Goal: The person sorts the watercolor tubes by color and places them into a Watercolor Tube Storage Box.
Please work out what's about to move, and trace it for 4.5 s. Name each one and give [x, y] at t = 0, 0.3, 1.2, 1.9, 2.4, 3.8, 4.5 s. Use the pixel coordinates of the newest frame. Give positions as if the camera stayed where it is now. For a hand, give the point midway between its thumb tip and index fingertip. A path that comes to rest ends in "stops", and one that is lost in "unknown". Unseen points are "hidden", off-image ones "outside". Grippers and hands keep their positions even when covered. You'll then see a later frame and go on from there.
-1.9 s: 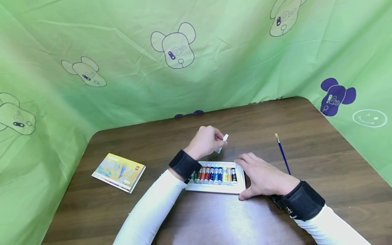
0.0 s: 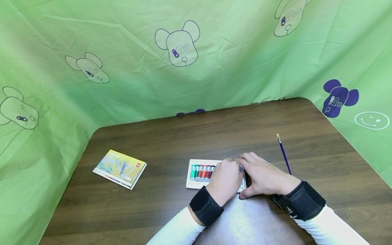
left hand: [245, 170] [244, 172] [243, 175] [241, 176] [216, 165] [209, 176] [201, 177]
right hand: [242, 180] [242, 180] [241, 179] [242, 179] [241, 178] [247, 167] [285, 154]

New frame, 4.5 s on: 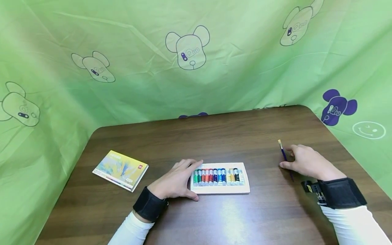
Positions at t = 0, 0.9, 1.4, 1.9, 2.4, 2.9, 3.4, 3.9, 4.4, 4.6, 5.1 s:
blue paintbrush: [286, 160] [280, 158] [277, 157] [233, 178] [220, 187] stops

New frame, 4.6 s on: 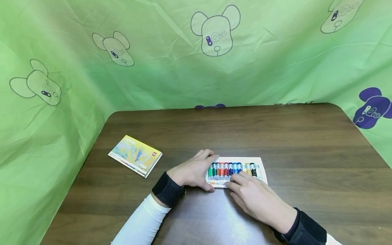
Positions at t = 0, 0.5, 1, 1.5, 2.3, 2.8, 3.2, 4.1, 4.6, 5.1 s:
yellow paint box sleeve: [135, 156] [135, 156] [135, 156] [135, 156] [135, 156] [135, 156] [136, 156] [167, 168] [178, 173] [179, 174]
left hand: [222, 173] [222, 174] [222, 173] [222, 174] [210, 168] [147, 164] [146, 156] [184, 168] [196, 174] [198, 175]
right hand: [233, 191] [233, 193] [239, 186] [257, 174] [255, 176] [254, 176] [255, 176] [250, 177] stops

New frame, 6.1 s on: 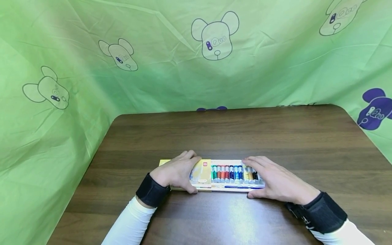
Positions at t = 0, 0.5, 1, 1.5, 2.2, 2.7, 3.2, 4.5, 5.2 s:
yellow paint box sleeve: [185, 175] [188, 176] [188, 176] [190, 175] [190, 175] [193, 176] [191, 177] [207, 178] [207, 176]
left hand: [204, 177] [207, 178] [209, 177] [215, 187] [219, 183] [220, 188] [219, 190] [236, 185] [218, 179]
right hand: [250, 179] [249, 181] [249, 181] [249, 180] [249, 181] [247, 181] [248, 181] [240, 182] [251, 181]

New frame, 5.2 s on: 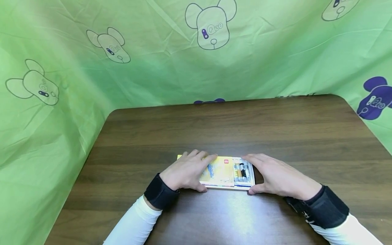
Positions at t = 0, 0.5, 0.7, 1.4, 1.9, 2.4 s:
yellow paint box sleeve: [205, 171] [210, 173] [210, 172] [212, 172] [214, 171] hidden
left hand: [216, 174] [221, 176] [221, 175] [205, 171] [206, 170] unknown
right hand: [249, 175] [241, 175] [240, 175] [245, 173] [247, 171] unknown

